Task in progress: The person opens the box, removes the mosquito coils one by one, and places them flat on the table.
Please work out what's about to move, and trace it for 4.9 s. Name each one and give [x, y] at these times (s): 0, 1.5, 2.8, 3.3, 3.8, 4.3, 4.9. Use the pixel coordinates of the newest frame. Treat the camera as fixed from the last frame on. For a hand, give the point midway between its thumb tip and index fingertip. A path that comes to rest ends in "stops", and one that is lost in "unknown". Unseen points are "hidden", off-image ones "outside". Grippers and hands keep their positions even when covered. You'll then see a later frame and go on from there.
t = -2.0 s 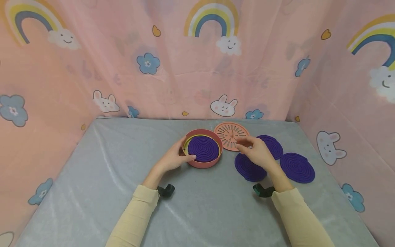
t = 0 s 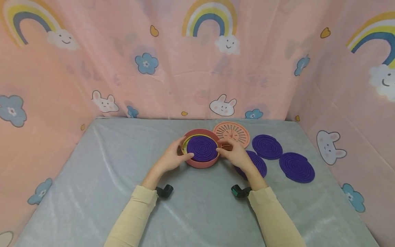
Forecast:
purple mosquito coil: [202, 149] [203, 149] [203, 148] [204, 148] [203, 145] [199, 141] [185, 139]
left hand: [195, 144] [206, 137] [205, 137] [208, 140] [206, 137] [202, 134] [188, 132]

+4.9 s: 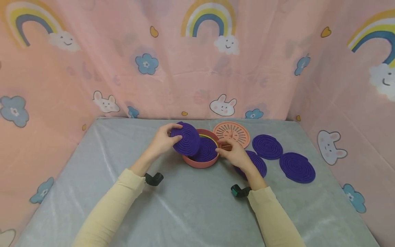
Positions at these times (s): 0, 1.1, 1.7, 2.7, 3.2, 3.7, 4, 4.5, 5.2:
purple mosquito coil: [185, 139] [136, 140] [125, 142] [122, 144] stops
left hand: [188, 132] [138, 134] [125, 137] [118, 140] [131, 137] [152, 137] [165, 137] [183, 134] [205, 134]

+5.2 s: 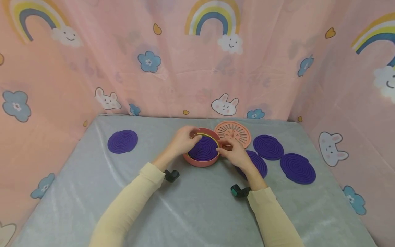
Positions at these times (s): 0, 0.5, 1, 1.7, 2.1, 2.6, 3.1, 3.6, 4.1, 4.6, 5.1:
purple mosquito coil: [202, 148] [202, 148] [203, 149] [203, 147] [203, 147] [204, 146] [204, 146] [202, 141] [190, 129] [169, 124] [157, 137]
left hand: [207, 133] [211, 137] [211, 139] [206, 135] [206, 135] [208, 138] [208, 140] [206, 134] [193, 123] [171, 119] [160, 131]

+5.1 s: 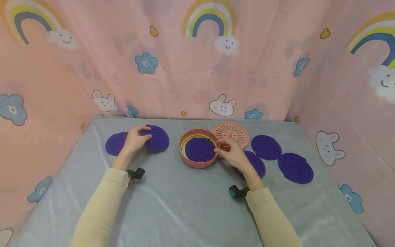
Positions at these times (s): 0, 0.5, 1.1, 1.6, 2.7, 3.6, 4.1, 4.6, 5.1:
left hand: [157, 132] [156, 137] [152, 134] [158, 133] [184, 134] [205, 137] stops

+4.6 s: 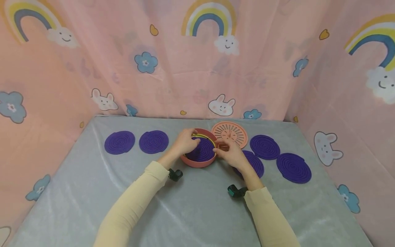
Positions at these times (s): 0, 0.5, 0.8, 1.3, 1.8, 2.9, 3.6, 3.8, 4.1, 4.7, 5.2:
purple mosquito coil: [200, 149] [201, 149] [201, 149] [201, 149] [201, 148] [201, 147] [198, 143] [195, 140] [186, 140] [163, 145] [140, 152]
left hand: [205, 136] [205, 137] [205, 137] [205, 138] [203, 137] [204, 139] [202, 136] [198, 133] [190, 133] [166, 139] [142, 147]

